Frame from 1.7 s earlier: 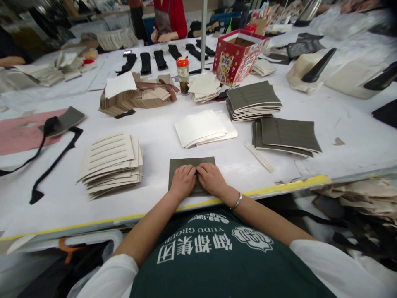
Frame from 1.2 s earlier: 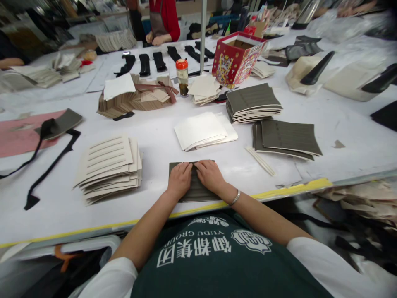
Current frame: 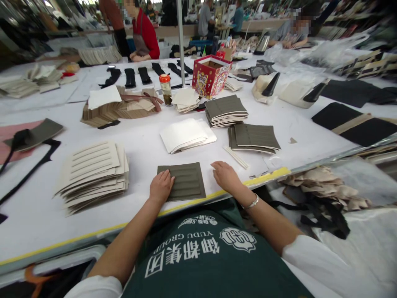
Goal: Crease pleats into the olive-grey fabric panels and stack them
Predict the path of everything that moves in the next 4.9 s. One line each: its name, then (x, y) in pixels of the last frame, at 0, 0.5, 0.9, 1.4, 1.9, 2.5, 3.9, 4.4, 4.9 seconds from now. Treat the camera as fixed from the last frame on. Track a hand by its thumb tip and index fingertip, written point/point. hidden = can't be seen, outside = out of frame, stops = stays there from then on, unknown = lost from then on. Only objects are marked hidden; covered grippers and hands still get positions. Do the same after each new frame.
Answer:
olive-grey pleated fabric panel: (181, 181) (183, 178) (183, 178) (183, 178) (183, 178) (183, 179) (182, 177) (172, 178) (170, 178)
white flat creasing tool: (236, 157) (231, 158) (227, 159) (199, 150) (217, 178) (171, 168) (224, 180) (198, 168) (197, 176)
left hand: (174, 179)/(172, 174) (181, 182)/(173, 172) (180, 179)/(173, 166) (180, 178)/(171, 167) (176, 177)/(171, 167) (166, 181)/(167, 171) (206, 179)/(202, 166) (189, 192)/(189, 181) (188, 194)/(188, 183)
right hand: (216, 171)/(213, 165) (231, 160)/(230, 155) (220, 148)/(220, 152) (194, 147)/(197, 152) (210, 177)/(212, 183) (170, 171)/(172, 173) (220, 179)/(220, 180) (192, 168)/(192, 170) (190, 177)/(192, 179)

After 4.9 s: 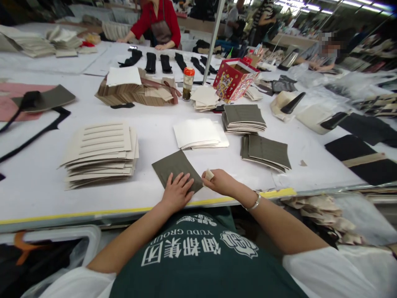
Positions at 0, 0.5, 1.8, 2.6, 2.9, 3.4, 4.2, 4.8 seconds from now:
white flat creasing tool: (208, 176) (201, 178) (189, 175) (174, 161) (187, 183) (181, 182) (181, 189) (196, 201)
left hand: (193, 192)/(194, 181) (191, 193)/(184, 173) unknown
right hand: (200, 177)/(200, 179) (193, 174)/(195, 177) (182, 175)/(183, 177) (171, 165)/(172, 167) (178, 182)/(180, 185) (173, 182)/(174, 186) (173, 188)/(174, 192) (191, 201)/(192, 206)

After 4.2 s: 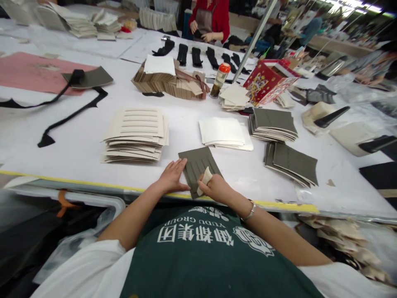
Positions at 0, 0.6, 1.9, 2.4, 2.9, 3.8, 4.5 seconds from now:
olive-grey pleated fabric panel: (201, 171) (204, 171) (203, 172) (218, 174) (229, 182) (231, 184) (225, 180)
white flat creasing tool: (205, 180) (227, 196) (253, 158) (255, 200) (283, 204) (270, 161) (279, 215)
left hand: (188, 187)/(186, 160) (181, 169)/(185, 156) (203, 168)/(203, 160) (202, 167)/(195, 163) (220, 180)/(222, 169) (223, 178)/(221, 170) (245, 170)/(243, 172)
right hand: (198, 177)/(197, 181) (215, 193)/(213, 198) (239, 158)/(240, 164) (238, 199)/(236, 203) (258, 198)/(258, 200) (254, 156)/(248, 163) (251, 197)/(245, 203)

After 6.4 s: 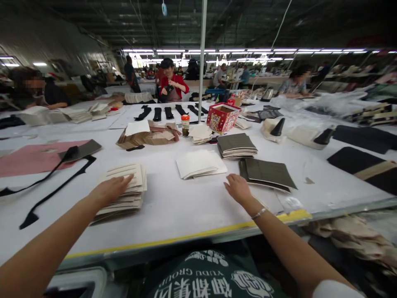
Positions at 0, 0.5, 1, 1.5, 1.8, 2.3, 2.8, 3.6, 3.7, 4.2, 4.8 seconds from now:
cream ribbed backing panel: (119, 177) (120, 183) (118, 161) (195, 206) (197, 208) hidden hidden hidden hidden hidden hidden
olive-grey fabric panel with white reverse: (197, 163) (197, 162) (194, 159) (222, 150) (207, 160) (200, 198) (197, 203) (195, 200) (195, 200) (196, 200) (198, 203)
left hand: (125, 184)/(132, 175) (130, 196)/(132, 186) (128, 184)/(130, 169) (205, 223)/(202, 203) (209, 218)/(200, 197) (195, 205)/(191, 201) (187, 207)/(183, 204) (187, 204)/(183, 201) (188, 204)/(183, 201) (188, 204)/(184, 201) (184, 211)/(180, 215)
right hand: (225, 182)/(226, 180) (185, 173)/(185, 175) (198, 161)/(199, 159) (219, 142)/(219, 142) (217, 149)/(212, 148) (223, 198)/(225, 200) (222, 211)/(229, 217) (221, 210)/(225, 214) stops

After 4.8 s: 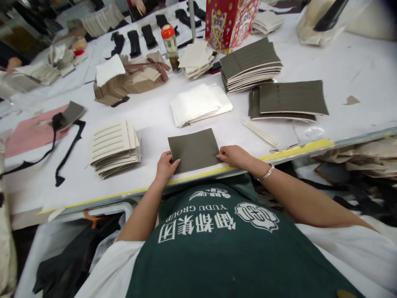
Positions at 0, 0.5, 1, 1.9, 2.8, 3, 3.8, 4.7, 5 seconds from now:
left hand: (179, 160)/(175, 164) (178, 161)/(176, 163) (177, 160)/(178, 157) (177, 160)/(177, 158) (177, 160)/(173, 153) (195, 163)/(195, 150) (219, 160)/(217, 162) (219, 159)/(221, 158) (219, 157)/(218, 151)
right hand: (218, 156)/(223, 159) (218, 157)/(222, 160) (218, 157)/(222, 159) (218, 157)/(222, 159) (218, 156)/(222, 158) (217, 155)/(222, 157) (216, 147)/(219, 150) (213, 136)/(217, 139) (216, 138)/(215, 139)

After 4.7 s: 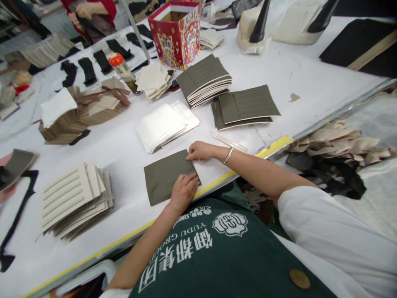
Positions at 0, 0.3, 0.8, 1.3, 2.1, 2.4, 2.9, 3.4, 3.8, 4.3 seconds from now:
left hand: (198, 183)/(200, 180) (198, 180)/(195, 173) (198, 180)/(195, 175) (198, 181)/(195, 179) (198, 181)/(195, 179) (198, 181)/(195, 180) (198, 181)/(195, 179) (197, 181)/(196, 173) stops
right hand: (187, 159)/(192, 161) (190, 160)/(191, 161) (187, 161)/(192, 161) (191, 159)/(192, 160) (191, 164)/(194, 164) (193, 163)/(193, 164) (189, 158)/(192, 159) (188, 152)/(190, 154) (190, 151)/(190, 154) (185, 147)/(189, 150)

